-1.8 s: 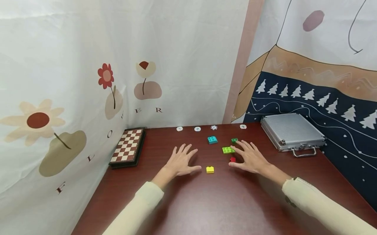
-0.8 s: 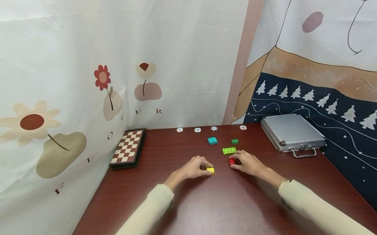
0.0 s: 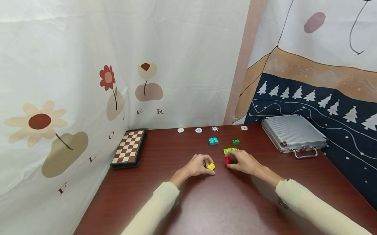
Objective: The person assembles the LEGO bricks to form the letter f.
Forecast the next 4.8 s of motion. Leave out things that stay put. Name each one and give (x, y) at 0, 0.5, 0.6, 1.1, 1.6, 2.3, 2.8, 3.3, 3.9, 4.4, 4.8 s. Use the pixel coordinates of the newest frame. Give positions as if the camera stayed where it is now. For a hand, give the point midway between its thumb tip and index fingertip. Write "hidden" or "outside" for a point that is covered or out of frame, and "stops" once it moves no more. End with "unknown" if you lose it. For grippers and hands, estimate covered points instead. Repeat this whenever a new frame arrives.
red LEGO brick: (227, 160) (223, 160) (222, 160) (216, 161) (213, 163) (212, 163) (213, 163) (212, 164) (209, 163) stops
right hand: (222, 162) (218, 162) (217, 162) (211, 164) (207, 165) (206, 165) (208, 166) (207, 166) (224, 152) (224, 152) (221, 152)

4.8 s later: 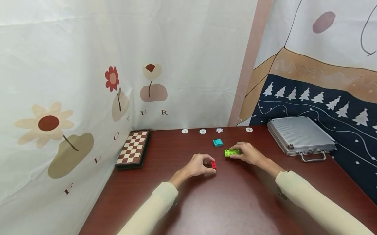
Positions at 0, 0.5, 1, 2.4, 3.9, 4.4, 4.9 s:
long lime green LEGO brick: (232, 153) (223, 157) (217, 161) (216, 164) stops
right hand: (225, 154) (216, 159) (210, 164) (212, 161) (235, 145) (234, 145) (232, 150)

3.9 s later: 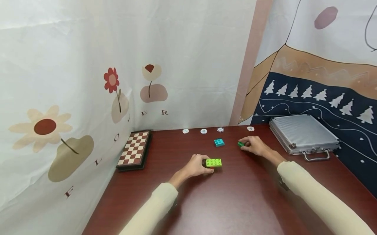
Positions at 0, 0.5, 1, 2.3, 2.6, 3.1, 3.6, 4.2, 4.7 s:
small dark green LEGO brick: (240, 144) (240, 145) (238, 149) (218, 157) (214, 159) (212, 161) stops
right hand: (236, 145) (235, 145) (233, 150) (212, 159) (208, 161) (205, 163) stops

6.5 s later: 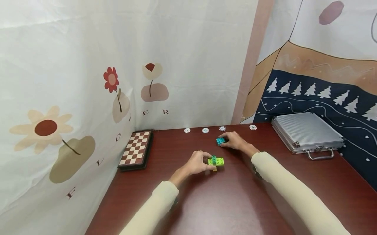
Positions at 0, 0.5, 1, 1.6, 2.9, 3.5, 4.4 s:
square turquoise LEGO brick: (221, 141) (222, 144) (226, 150) (227, 149) (216, 156) stops
right hand: (215, 141) (215, 145) (219, 151) (220, 150) (209, 160) stops

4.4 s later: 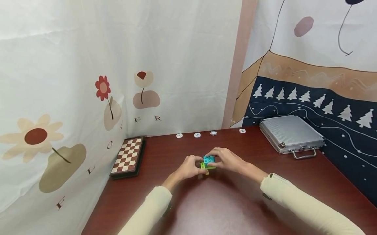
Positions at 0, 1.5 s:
yellow LEGO brick: (207, 173) (213, 163)
long lime green LEGO brick: (208, 166) (213, 156)
square turquoise LEGO brick: (209, 159) (214, 151)
left hand: (202, 167) (206, 154)
right hand: (202, 162) (211, 151)

